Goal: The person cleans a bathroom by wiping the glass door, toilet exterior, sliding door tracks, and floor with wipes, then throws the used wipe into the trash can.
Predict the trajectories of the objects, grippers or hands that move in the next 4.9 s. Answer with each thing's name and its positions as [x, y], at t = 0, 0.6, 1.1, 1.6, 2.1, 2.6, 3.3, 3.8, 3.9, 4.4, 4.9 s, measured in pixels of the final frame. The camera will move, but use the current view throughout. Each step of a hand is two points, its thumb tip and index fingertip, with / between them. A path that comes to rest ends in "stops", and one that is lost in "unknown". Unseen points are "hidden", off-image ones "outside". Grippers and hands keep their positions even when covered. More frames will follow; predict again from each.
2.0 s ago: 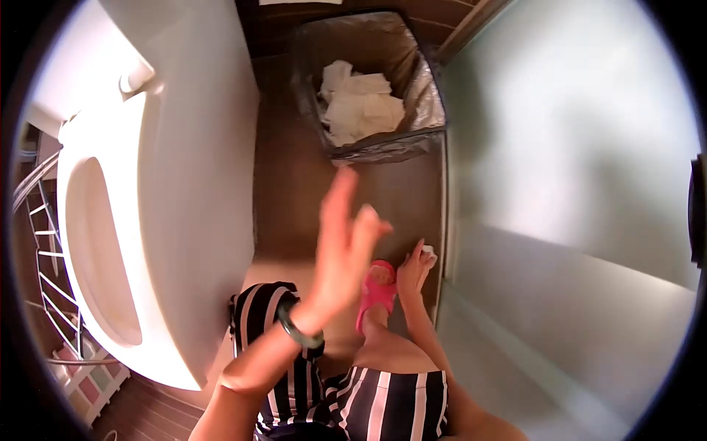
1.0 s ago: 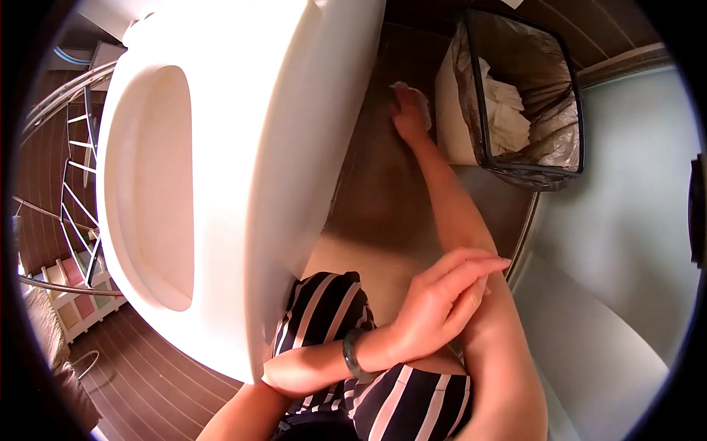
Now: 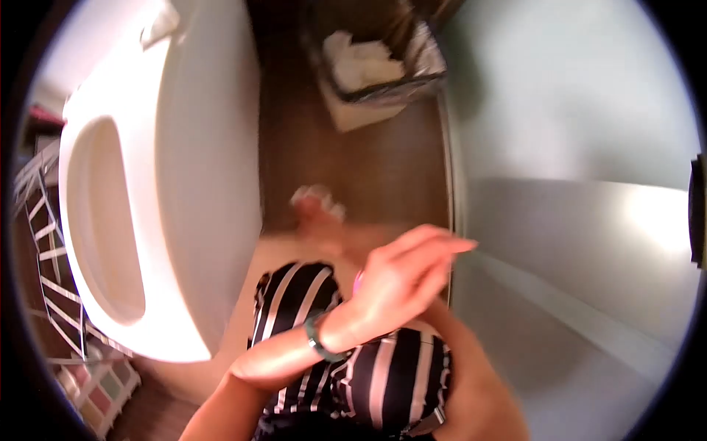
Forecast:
white wipe: [316, 197] [443, 295] [425, 308] [412, 326] [399, 344] [331, 422] [424, 403] [428, 354] [431, 340] [414, 402] [403, 353]
left hand: [445, 259]/[467, 244] [469, 250]/[481, 243] [559, 315]/[569, 305] [543, 363]/[555, 360] [508, 429]/[518, 431] [463, 421]/[465, 421] [460, 407]/[463, 406] [460, 409]/[464, 408] stops
right hand: [325, 202]/[323, 186] [425, 300]/[441, 288] [404, 301]/[420, 290] [402, 304]/[415, 291] [382, 349]/[394, 341] [323, 417]/[333, 421] [426, 395]/[430, 397] [418, 347]/[431, 345] [416, 335]/[432, 332] [407, 395]/[416, 394] [380, 355]/[398, 350]

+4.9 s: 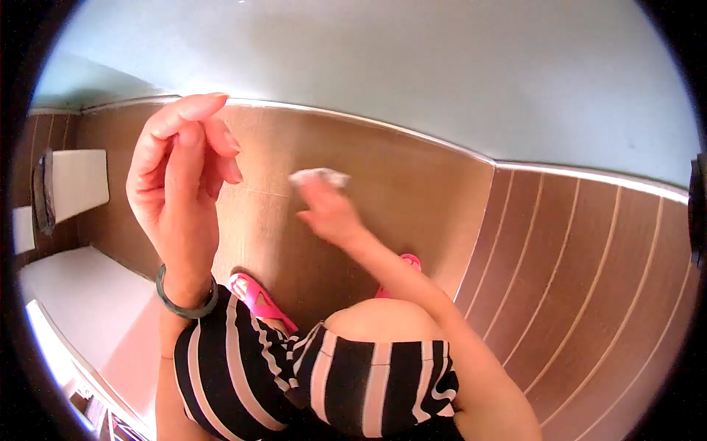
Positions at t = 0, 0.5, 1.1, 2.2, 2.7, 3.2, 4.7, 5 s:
white wipe: [320, 178] [322, 136] [461, 205] [472, 249] [305, 181] [296, 196] [392, 143] [368, 138]
left hand: [189, 125]/[216, 98] [139, 142]/[154, 110] [154, 131]/[173, 99] [181, 126]/[203, 98] [177, 160]/[189, 144] [269, 216]/[277, 205] [164, 184]/[171, 171] [173, 213]/[180, 201]
right hand: [305, 214]/[306, 184] [285, 157]/[300, 131] [437, 198]/[454, 186] [457, 252]/[470, 242] [312, 193]/[311, 168] [322, 187]/[305, 172] [378, 170]/[383, 146] [352, 165]/[362, 135]

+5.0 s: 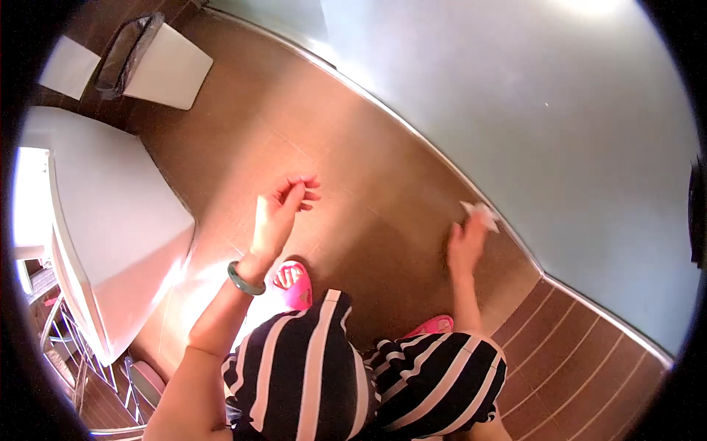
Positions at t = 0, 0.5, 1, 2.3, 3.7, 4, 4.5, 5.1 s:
white wipe: [481, 214] [398, 215] [548, 105] [583, 97] [652, 223] [561, 165] [648, 250] [558, 270]
left hand: [300, 185]/[312, 178] [293, 115]/[311, 106] [303, 148]/[320, 136] [332, 179]/[347, 170] [387, 76]/[373, 44] [387, 84]/[375, 55] [347, 87]/[334, 62] outside
right hand: [456, 227]/[478, 209] [401, 225]/[396, 218] [543, 137]/[541, 114] [596, 114]/[597, 91] [654, 218]/[656, 219] [566, 176]/[573, 181] [646, 258]/[645, 263] [559, 272]/[563, 259]

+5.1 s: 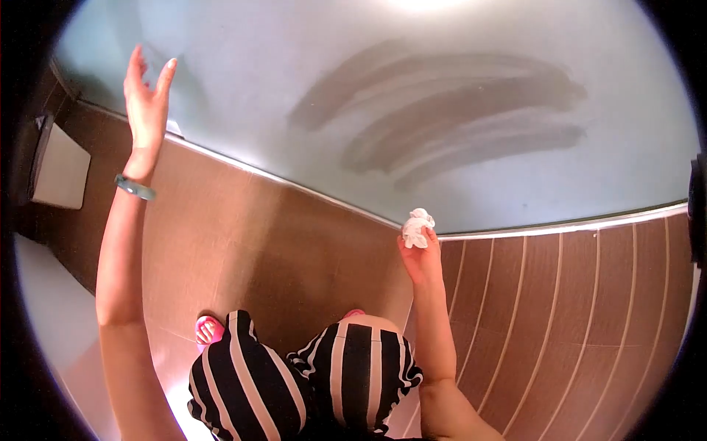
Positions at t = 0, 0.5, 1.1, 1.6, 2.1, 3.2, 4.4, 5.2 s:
white wipe: [418, 227] [461, 240] [449, 230] [448, 228] [411, 221] [307, 255] [312, 162] [299, 153]
frosted glass sliding door: [403, 99] [444, 103] [434, 105] [397, 110] [381, 104] [259, 23] [313, 50] [313, 50]
left hand: [172, 61]/[139, 48] [208, 74]/[156, 48] unknown
right hand: [419, 228]/[418, 217] [462, 240]/[466, 235] [450, 230]/[454, 225] [450, 230]/[454, 223] [415, 220]/[419, 212] [312, 249]/[311, 246] [315, 170]/[315, 166] [301, 159]/[301, 158]

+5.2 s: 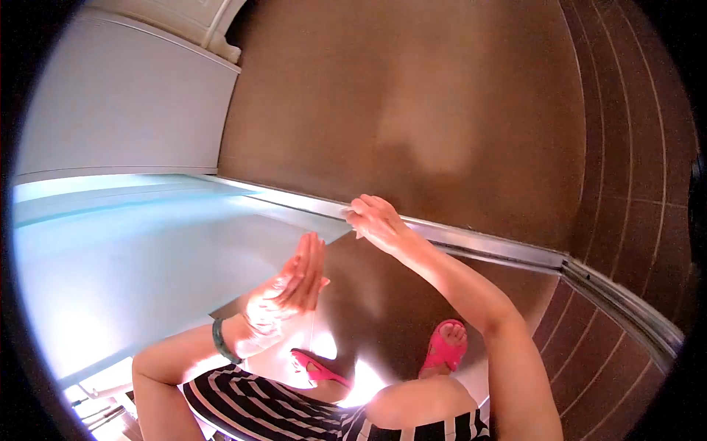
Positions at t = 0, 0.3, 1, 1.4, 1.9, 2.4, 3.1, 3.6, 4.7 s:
white wipe: [349, 214] [277, 196] [321, 208] [470, 252] [485, 225] [290, 200] [262, 201] [266, 198] [257, 202]
left hand: [315, 275]/[313, 243] [312, 275]/[310, 244] [301, 279]/[310, 246] [307, 274]/[309, 245] [312, 290]/[320, 266] [272, 375]/[280, 353] [266, 376]/[268, 350] [260, 382]/[262, 356] [260, 383]/[259, 354]
right hand: [355, 222]/[353, 220] [289, 200]/[289, 198] [336, 219]/[330, 216] [480, 251]/[472, 245] [494, 214]/[478, 211] [291, 191]/[283, 194] [271, 202]/[268, 205] [288, 195]/[282, 198] [273, 198]/[266, 202]

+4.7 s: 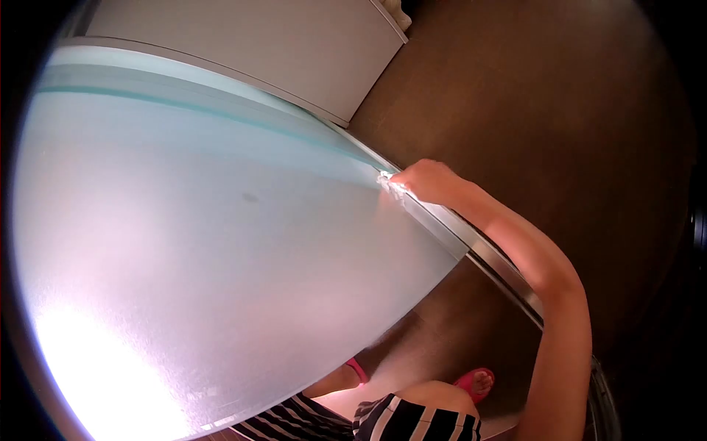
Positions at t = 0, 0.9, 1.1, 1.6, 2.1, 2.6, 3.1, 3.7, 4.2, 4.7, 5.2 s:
white wipe: [390, 183] [401, 175] [400, 169] [395, 174] [377, 175] hidden hidden [376, 175] [383, 176] [381, 176] [429, 209]
left hand: [322, 373]/[339, 348] [314, 368]/[333, 346] [317, 367]/[337, 343] [315, 370]/[334, 346] [338, 370]/[354, 346] [328, 371]/[345, 347] [329, 367]/[346, 343] [326, 357]/[349, 337] [320, 348]/[345, 332] [322, 353]/[352, 333] [335, 363]/[366, 337]
right hand: [410, 188]/[399, 187] [409, 190]/[399, 186] [383, 186]/[390, 188] [402, 195]/[404, 199] [380, 177]/[392, 202] [387, 190]/[379, 181] [399, 196]/[378, 169] [382, 197]/[390, 182] [403, 192]/[387, 177] [390, 189]/[395, 182] [439, 208]/[443, 209]

